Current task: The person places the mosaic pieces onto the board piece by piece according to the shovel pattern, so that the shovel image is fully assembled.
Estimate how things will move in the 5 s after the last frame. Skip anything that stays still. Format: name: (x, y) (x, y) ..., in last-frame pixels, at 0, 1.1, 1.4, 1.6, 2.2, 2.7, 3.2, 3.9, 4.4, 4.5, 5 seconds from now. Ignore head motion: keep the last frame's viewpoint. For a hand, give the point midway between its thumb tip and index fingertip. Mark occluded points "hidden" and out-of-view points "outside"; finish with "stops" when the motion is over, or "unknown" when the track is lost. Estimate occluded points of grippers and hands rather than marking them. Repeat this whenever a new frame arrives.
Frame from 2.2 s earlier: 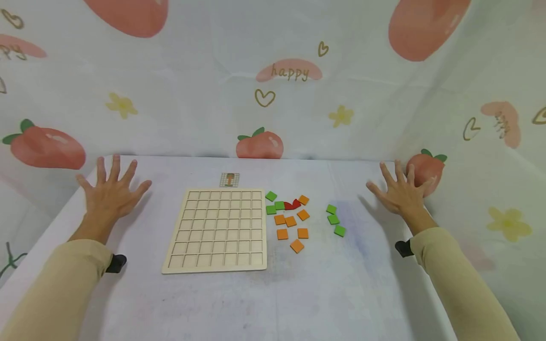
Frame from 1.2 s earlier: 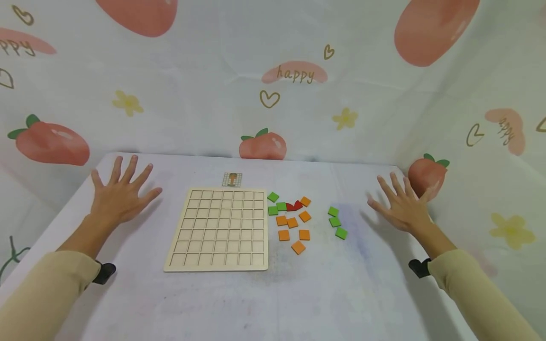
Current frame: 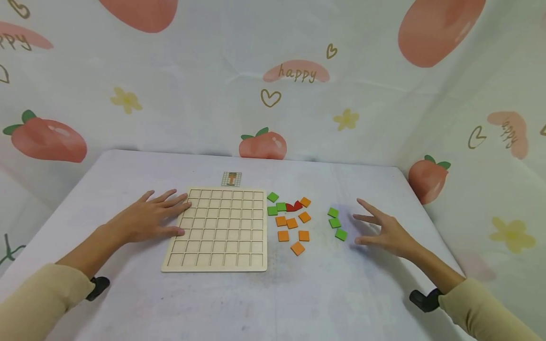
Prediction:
green square tile: (341, 235) (340, 235) (336, 230) (327, 227) (279, 237) (248, 247) (233, 257) stops
right hand: (355, 222) (339, 232) (336, 229) (326, 225) (276, 236) (243, 246) (227, 255) (225, 258) (225, 258) (224, 258) (245, 242)

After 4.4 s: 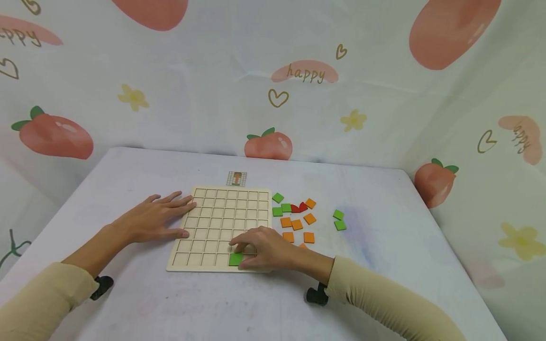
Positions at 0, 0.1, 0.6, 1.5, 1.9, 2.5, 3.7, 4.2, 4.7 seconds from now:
green square tile: (340, 225) (340, 225) (340, 225) (340, 225) (340, 225) (340, 228) (321, 229) (285, 226) (247, 235)
right hand: (230, 258) (229, 259) (250, 243) (331, 224) (339, 225) (342, 230) (319, 228) (282, 226) (243, 233)

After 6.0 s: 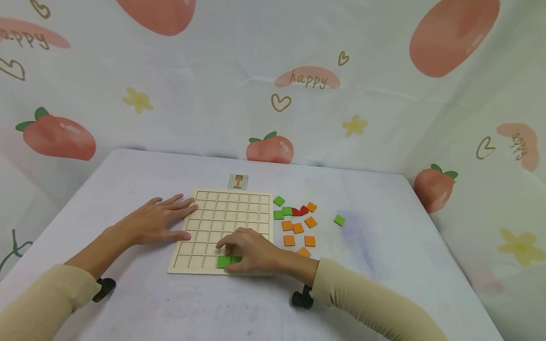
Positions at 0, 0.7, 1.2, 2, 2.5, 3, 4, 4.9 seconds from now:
green square tile: (340, 221) (340, 221) (340, 221) (340, 221) (340, 219) (339, 219) (296, 206) (235, 236)
right hand: (216, 262) (218, 262) (264, 234) (327, 218) (340, 219) (338, 218) (293, 204) (230, 236)

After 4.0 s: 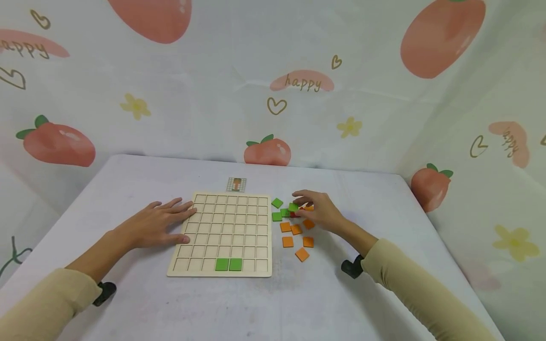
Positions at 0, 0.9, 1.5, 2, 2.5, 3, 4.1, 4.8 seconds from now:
green square tile: (293, 207) (233, 238) (216, 261) (210, 263) stops
right hand: (291, 205) (228, 237) (209, 261) (202, 265) (201, 265) (201, 265) (265, 224) (304, 219)

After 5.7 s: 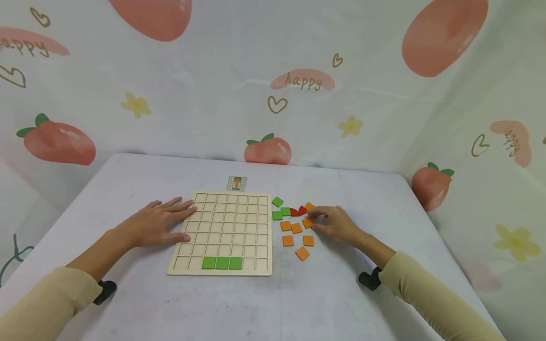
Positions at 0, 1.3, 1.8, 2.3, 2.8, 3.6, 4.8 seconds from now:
orange square tile: (308, 223) (245, 237) (228, 249) (225, 249) stops
right hand: (307, 223) (241, 239) (222, 250) (219, 251) (219, 250) (264, 237) (308, 239)

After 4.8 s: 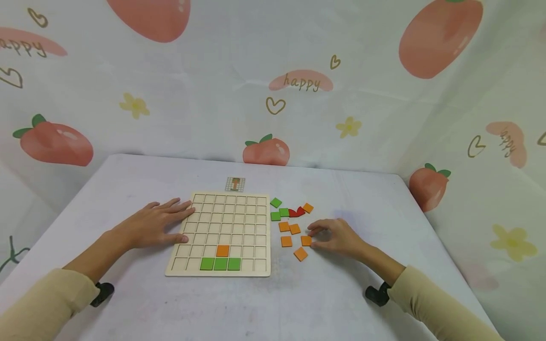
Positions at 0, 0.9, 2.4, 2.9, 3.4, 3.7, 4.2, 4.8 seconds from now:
orange square tile: (306, 241) (304, 237) (230, 237) (227, 239) stops
right hand: (307, 240) (303, 236) (227, 237) (224, 237) (222, 238) (221, 239) (221, 238) (259, 238)

